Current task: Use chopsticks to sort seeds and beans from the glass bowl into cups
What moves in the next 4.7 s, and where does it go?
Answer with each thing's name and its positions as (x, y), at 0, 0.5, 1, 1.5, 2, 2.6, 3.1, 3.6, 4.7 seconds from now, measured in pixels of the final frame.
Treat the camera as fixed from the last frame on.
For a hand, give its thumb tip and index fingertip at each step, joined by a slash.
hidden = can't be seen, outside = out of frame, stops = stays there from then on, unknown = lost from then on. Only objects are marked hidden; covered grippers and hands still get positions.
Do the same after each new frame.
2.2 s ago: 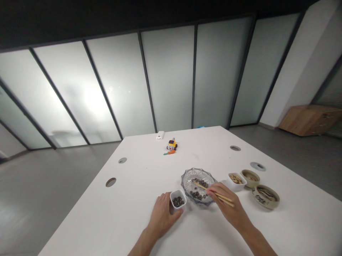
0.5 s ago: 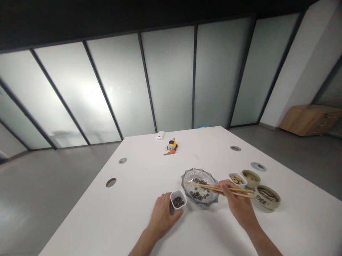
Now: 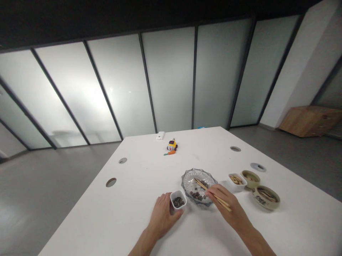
pair of wooden chopsticks: (213, 195) (215, 195) (216, 194) (216, 195) (220, 193) (213, 195) (215, 194) (216, 193) (213, 197)
right hand: (208, 193)/(205, 196) (210, 191)/(207, 195) (210, 192)/(208, 195) (210, 191)/(207, 196) (218, 187)/(213, 193) (209, 192)/(205, 195) (210, 191)/(206, 194) (211, 190)/(208, 192) (207, 193)/(204, 198)

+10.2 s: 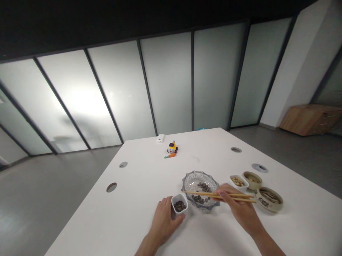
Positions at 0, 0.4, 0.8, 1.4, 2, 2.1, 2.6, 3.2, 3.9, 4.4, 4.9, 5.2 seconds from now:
pair of wooden chopsticks: (221, 196) (221, 194) (219, 194) (220, 195) (223, 192) (221, 195) (219, 194) (219, 196) (218, 197) (226, 197) stops
right hand: (219, 189)/(214, 197) (217, 190)/(214, 193) (213, 192)/(211, 196) (213, 192)/(211, 197) (221, 187)/(216, 192) (222, 188)/(216, 195) (213, 192)/(211, 195) (213, 192)/(209, 194) (211, 194)/(208, 198) (219, 191)/(217, 198) (220, 193)/(222, 202) (219, 194)/(219, 202)

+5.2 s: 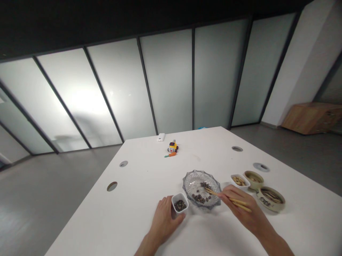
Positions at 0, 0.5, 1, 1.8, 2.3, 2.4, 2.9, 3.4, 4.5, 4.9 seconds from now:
right hand: (219, 193)/(220, 202) (221, 192)/(222, 201) (220, 192)/(219, 199) (221, 189)/(218, 191) (218, 192)/(216, 194) (218, 192)/(216, 194) (220, 190)/(218, 193) (221, 189)/(219, 192) (224, 188)/(221, 193) (219, 190)/(217, 193)

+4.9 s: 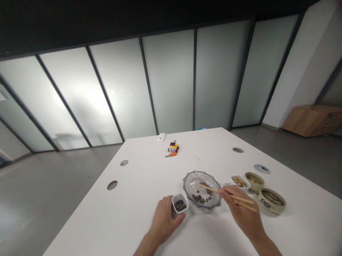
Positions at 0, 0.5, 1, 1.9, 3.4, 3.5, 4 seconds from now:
pair of wooden chopsticks: (228, 196) (220, 198) (221, 197) (221, 198) (215, 200) (215, 200) (217, 197)
right hand: (220, 190)/(217, 194) (213, 195)/(211, 198) (214, 193)/(212, 197) (213, 195)/(213, 200) (208, 198)/(206, 201) (208, 198)/(207, 201) (211, 195)/(209, 198)

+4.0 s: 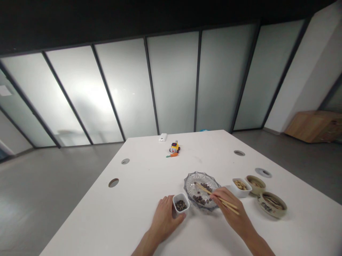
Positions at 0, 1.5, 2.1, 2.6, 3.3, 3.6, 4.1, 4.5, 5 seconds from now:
pair of wooden chopsticks: (218, 198) (216, 199) (217, 199) (222, 199) (223, 196) (224, 197) (222, 198) (228, 195) (230, 195)
right hand: (212, 195)/(210, 199) (210, 197)/(208, 198) (212, 196)/(208, 199) (222, 192)/(217, 198) (217, 193)/(214, 196) (218, 193)/(215, 197) (215, 194)/(213, 200) (227, 189)/(221, 193) (224, 191)/(221, 193)

